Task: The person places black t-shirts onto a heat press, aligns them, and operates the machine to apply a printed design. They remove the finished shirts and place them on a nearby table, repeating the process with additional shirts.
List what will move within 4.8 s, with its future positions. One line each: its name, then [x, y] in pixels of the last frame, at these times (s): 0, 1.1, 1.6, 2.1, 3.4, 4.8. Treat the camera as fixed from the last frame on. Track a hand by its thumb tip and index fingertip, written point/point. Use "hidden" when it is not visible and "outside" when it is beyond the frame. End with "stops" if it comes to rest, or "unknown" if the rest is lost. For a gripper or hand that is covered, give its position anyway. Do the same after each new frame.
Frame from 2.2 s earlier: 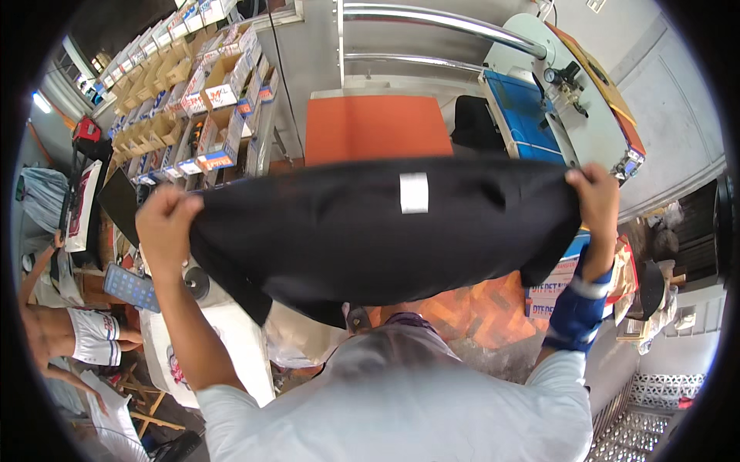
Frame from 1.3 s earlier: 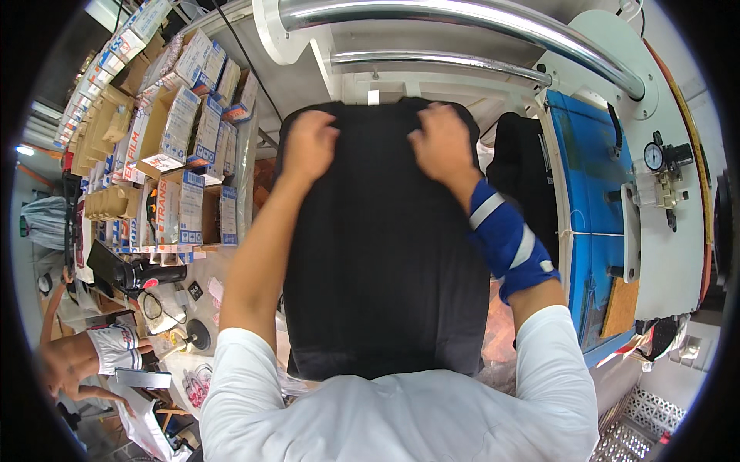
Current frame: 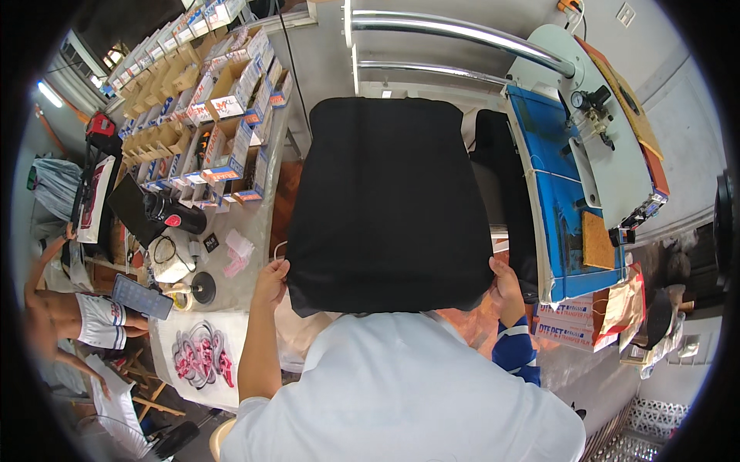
plain black t-shirt: [387, 208] [401, 218] [393, 211] [392, 195] [389, 197] [394, 201]
left hand: [286, 260]/[291, 261] [281, 253]/[291, 251] [303, 263]/[311, 262] [301, 153]/[325, 163] [304, 162]/[312, 168] [237, 260]/[230, 270]
right hand: [489, 258]/[481, 258] [496, 261]/[489, 261] [482, 265]/[477, 269] [477, 156]/[458, 158] [471, 171]/[473, 180] [478, 289]/[473, 291]

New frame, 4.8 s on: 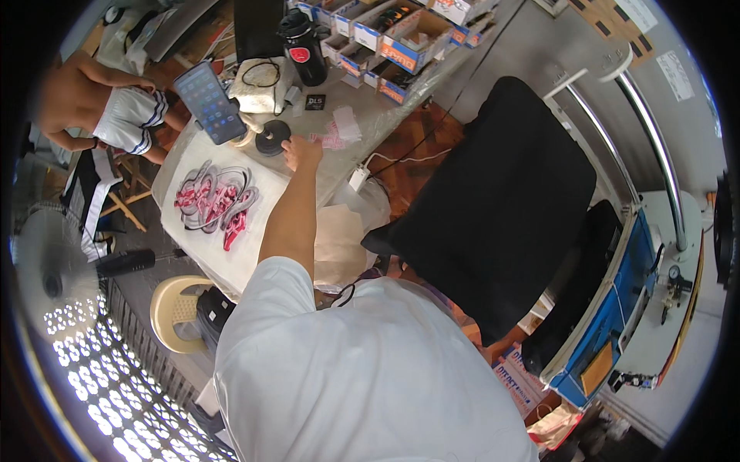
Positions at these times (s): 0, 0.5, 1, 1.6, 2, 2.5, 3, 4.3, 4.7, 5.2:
plain black t-shirt: [503, 208] [503, 208] [503, 208] [517, 206] [522, 203] [557, 212] stops
small pink logo transfer: [321, 141] [329, 119] [533, 238] [525, 230] [525, 230] [529, 226] [559, 189] stops
left hand: [316, 137]/[302, 141] [346, 125]/[343, 125] [540, 192]/[545, 185] [557, 147]/[563, 147] [560, 153]/[565, 153] [536, 185]/[542, 182] [553, 198]/[563, 186] stops
right hand: [496, 326]/[490, 324] [501, 310]/[497, 311] [550, 244]/[549, 244] [570, 163]/[576, 168] [586, 222]/[577, 220] [553, 233]/[559, 233] [571, 196]/[575, 195] [554, 206]/[567, 200] [555, 206]/[568, 200] [572, 214]/[571, 216]

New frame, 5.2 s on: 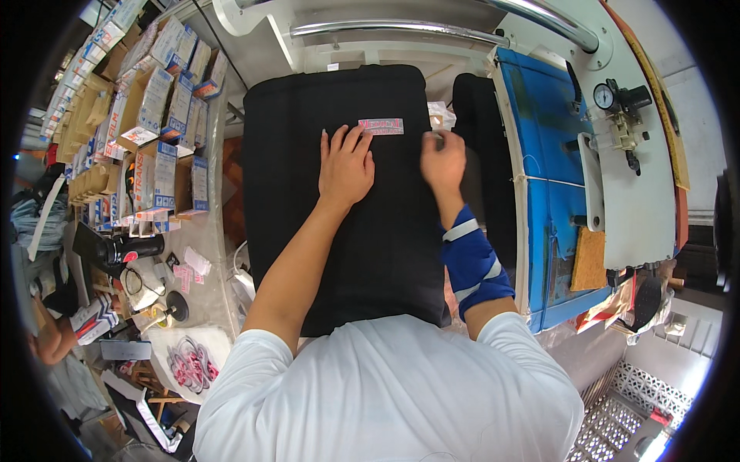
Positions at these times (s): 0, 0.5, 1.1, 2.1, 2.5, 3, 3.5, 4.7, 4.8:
plain black t-shirt: [347, 202] [359, 200] [272, 260] stops
blue and white heat press head: [590, 182] [590, 182] [590, 182] [590, 182] [590, 182] [589, 180] [585, 178] [479, 195] [455, 196]
left hand: [369, 154]/[370, 133] [368, 154]/[368, 133] [369, 152]/[369, 131] [361, 132]/[365, 122] [358, 145]/[357, 131] [347, 139]/[343, 118] [252, 260]/[253, 259] [318, 331]/[324, 333] [323, 333]/[330, 335]
right hand: [423, 135]/[429, 133] [459, 129]/[456, 123] [393, 152]/[398, 130] [398, 123]/[403, 118] [491, 226]/[493, 225] [608, 256]/[615, 255] [607, 249]/[607, 250] [494, 299]/[589, 294] [472, 306]/[573, 296]

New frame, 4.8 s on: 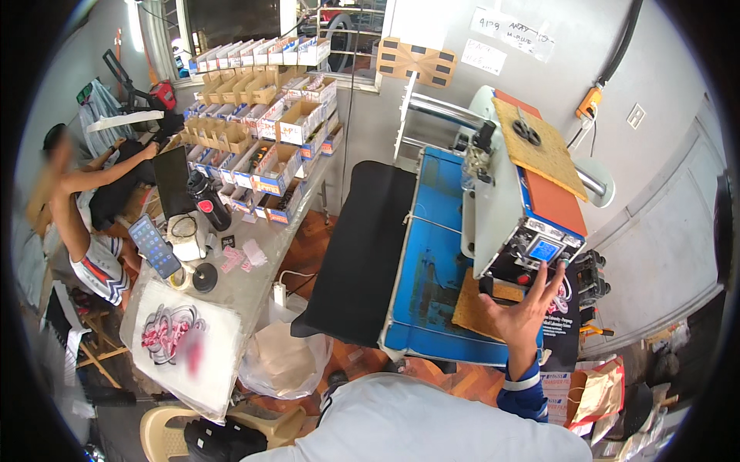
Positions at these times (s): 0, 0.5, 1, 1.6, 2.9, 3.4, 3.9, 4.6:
blue and white heat press head: [480, 237] [453, 233] [449, 234] [450, 235] [456, 245] [461, 244] [478, 245] [478, 245]
black t-shirt with pink print: [557, 306] [557, 306] [557, 306] [557, 306] [557, 306] [557, 306] [557, 306] [596, 315]
left hand: [315, 382]/[320, 388] [315, 379]/[320, 385] [313, 382]/[317, 388] [317, 377]/[319, 384] [343, 407]/[345, 412] [355, 388]/[357, 394] [332, 401]/[330, 405] [464, 350]/[470, 348]
right hand: [487, 294]/[546, 260] [450, 282]/[510, 248] [454, 284]/[476, 260] [445, 304]/[461, 276] [438, 293]/[452, 282] [437, 301]/[452, 278] [520, 341]/[520, 338] [567, 358]/[560, 359]

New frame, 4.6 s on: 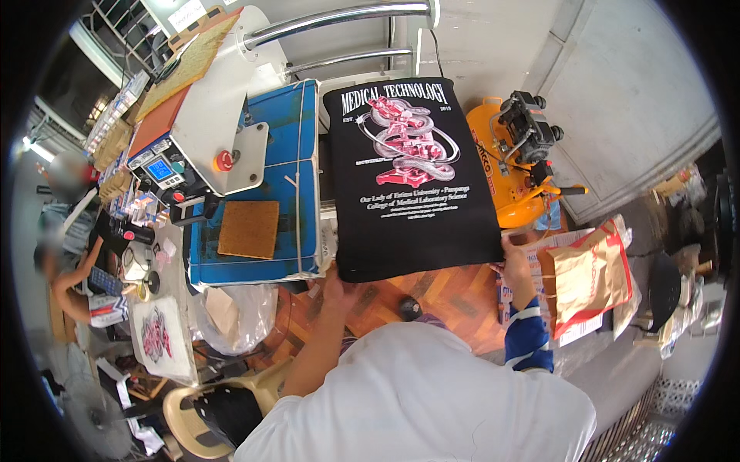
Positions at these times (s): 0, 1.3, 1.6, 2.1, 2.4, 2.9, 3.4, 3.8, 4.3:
black t-shirt with pink print: [407, 173] outside hidden outside outside stops

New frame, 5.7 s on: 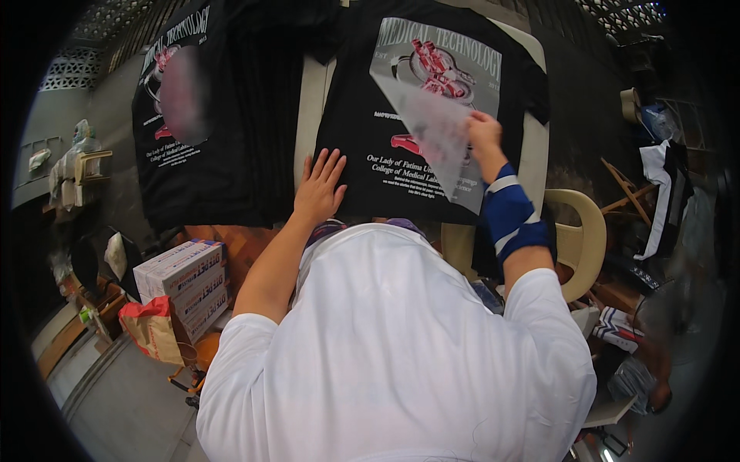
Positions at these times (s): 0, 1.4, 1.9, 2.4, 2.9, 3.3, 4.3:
black t-shirt with pink print: [425, 121] [418, 104] [426, 127] [444, 170] [445, 177] [449, 316] [263, 383]
translucent transfer film sheet: [437, 104] [454, 333] [453, 350] [441, 321] [456, 335] stops
left hand: [344, 186]/[344, 157] [374, 42]/[361, 30] [408, 89]/[408, 82] [414, 125]/[419, 116] [446, 115]/[449, 102] [355, 372]/[359, 379] [270, 386]/[276, 395]
right hand: [466, 119]/[469, 112] [403, 351]/[396, 352] [419, 375]/[419, 373] [444, 323]/[450, 324] [454, 336]/[451, 333] [426, 332]/[415, 320] [228, 389]/[233, 387]

